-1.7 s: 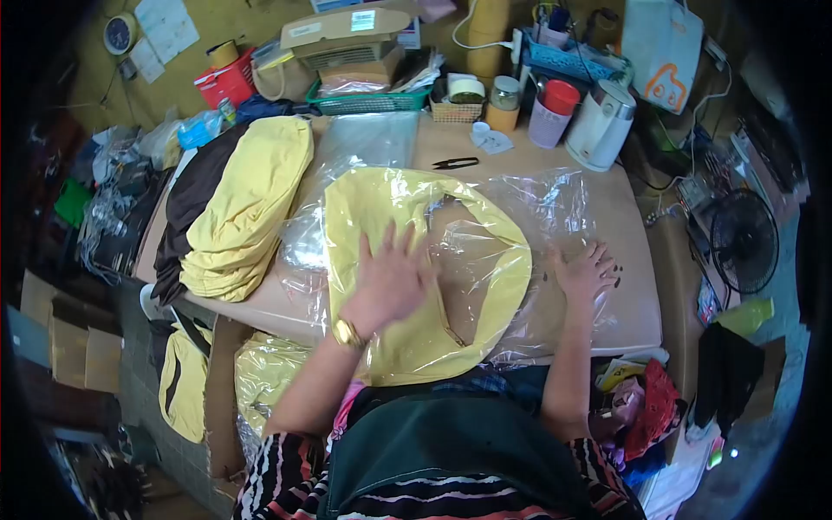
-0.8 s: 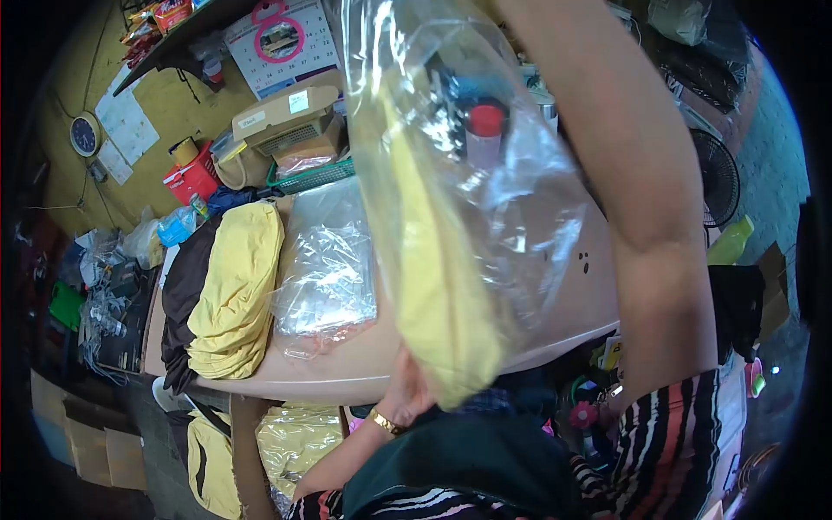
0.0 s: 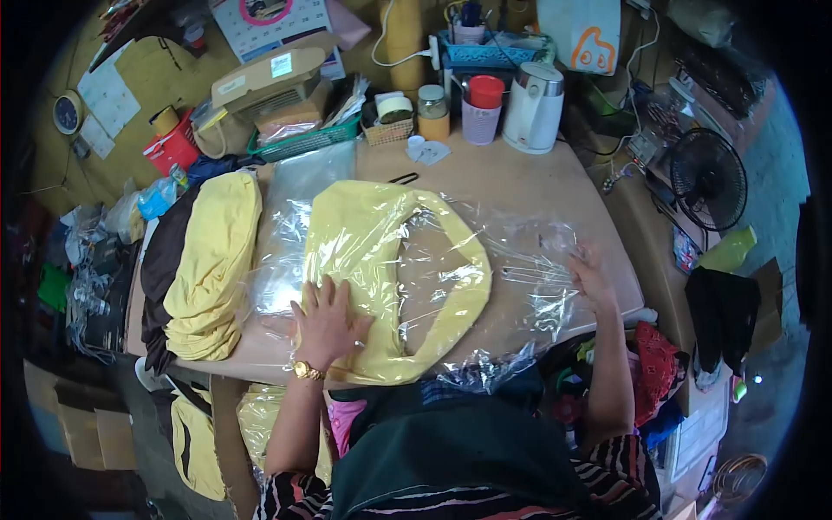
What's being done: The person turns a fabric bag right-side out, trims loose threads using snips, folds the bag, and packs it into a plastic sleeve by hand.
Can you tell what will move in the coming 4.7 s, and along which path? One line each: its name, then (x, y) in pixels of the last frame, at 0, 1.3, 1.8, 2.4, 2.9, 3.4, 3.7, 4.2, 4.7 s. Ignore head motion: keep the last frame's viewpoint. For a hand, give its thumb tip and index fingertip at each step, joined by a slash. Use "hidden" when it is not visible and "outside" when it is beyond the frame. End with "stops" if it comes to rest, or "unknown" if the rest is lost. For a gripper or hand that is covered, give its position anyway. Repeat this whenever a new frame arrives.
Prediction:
yellow fabric bag in clear plastic sleeve: (406, 283) (399, 286) (406, 291) (421, 302) (417, 305) (409, 321) (419, 316) (417, 319) (412, 314)
left hand: (371, 316)/(344, 278) (255, 180)/(239, 168) (227, 167)/(224, 167) (234, 126)/(245, 109) (471, 216)/(451, 132) (454, 267)/(464, 261) (435, 245)/(443, 228) (453, 237)/(454, 236) (443, 265)/(437, 270)
right hand: (568, 259)/(573, 245) (564, 186)/(564, 190) (617, 170)/(609, 183) (652, 171)/(632, 186) (457, 203)/(458, 200) (480, 203)/(480, 188) (458, 195)/(454, 180) (458, 195)/(451, 179) (485, 220)/(478, 192)

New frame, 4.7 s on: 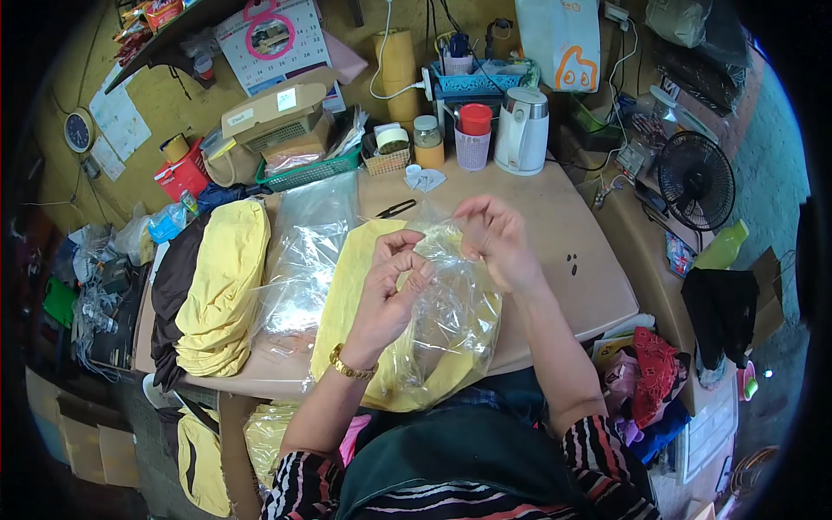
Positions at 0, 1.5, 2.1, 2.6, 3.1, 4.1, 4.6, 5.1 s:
yellow fabric bag in clear plastic sleeve: (410, 322) (385, 317) (401, 317) (392, 319) (389, 322) (395, 313) (430, 169) (465, 278)
left hand: (434, 274)/(429, 279) (451, 265)/(444, 243) (416, 261)/(421, 264) (439, 277)/(438, 269) (441, 283)/(430, 259) (449, 278)/(442, 264) outside/(320, 1) (313, 257)/(315, 262)
right hand: (467, 232)/(461, 209) (444, 241)/(437, 239) (465, 260)/(458, 256) (449, 258)/(451, 251) (459, 273)/(457, 267) (477, 240)/(477, 248) (488, 270)/(446, 263) (516, 224)/(518, 205)

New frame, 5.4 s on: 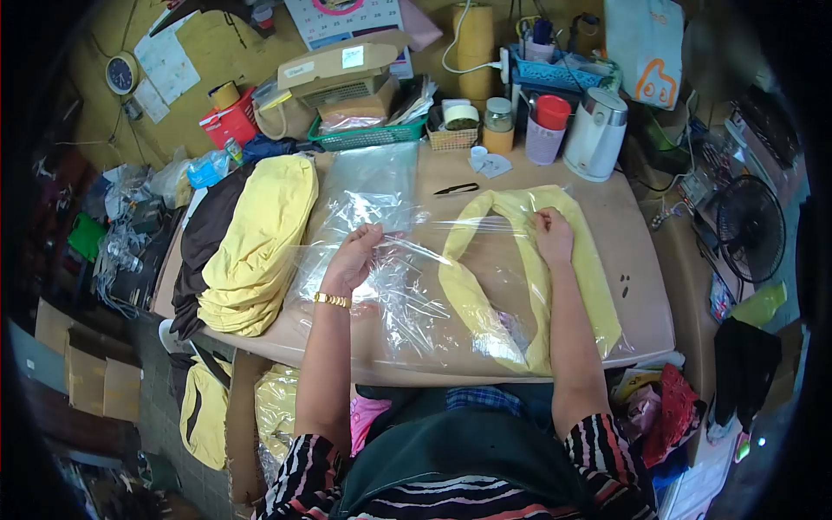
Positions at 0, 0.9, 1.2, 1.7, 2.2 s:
left hand: (381, 220)/(386, 229) (392, 316)/(394, 304) (303, 297)/(289, 286) (433, 265)/(415, 237) (365, 273)/(350, 261)
right hand: (534, 217)/(538, 213) (539, 218)/(541, 216) (528, 215)/(529, 219) (510, 227)/(516, 209) (511, 226)/(519, 204)

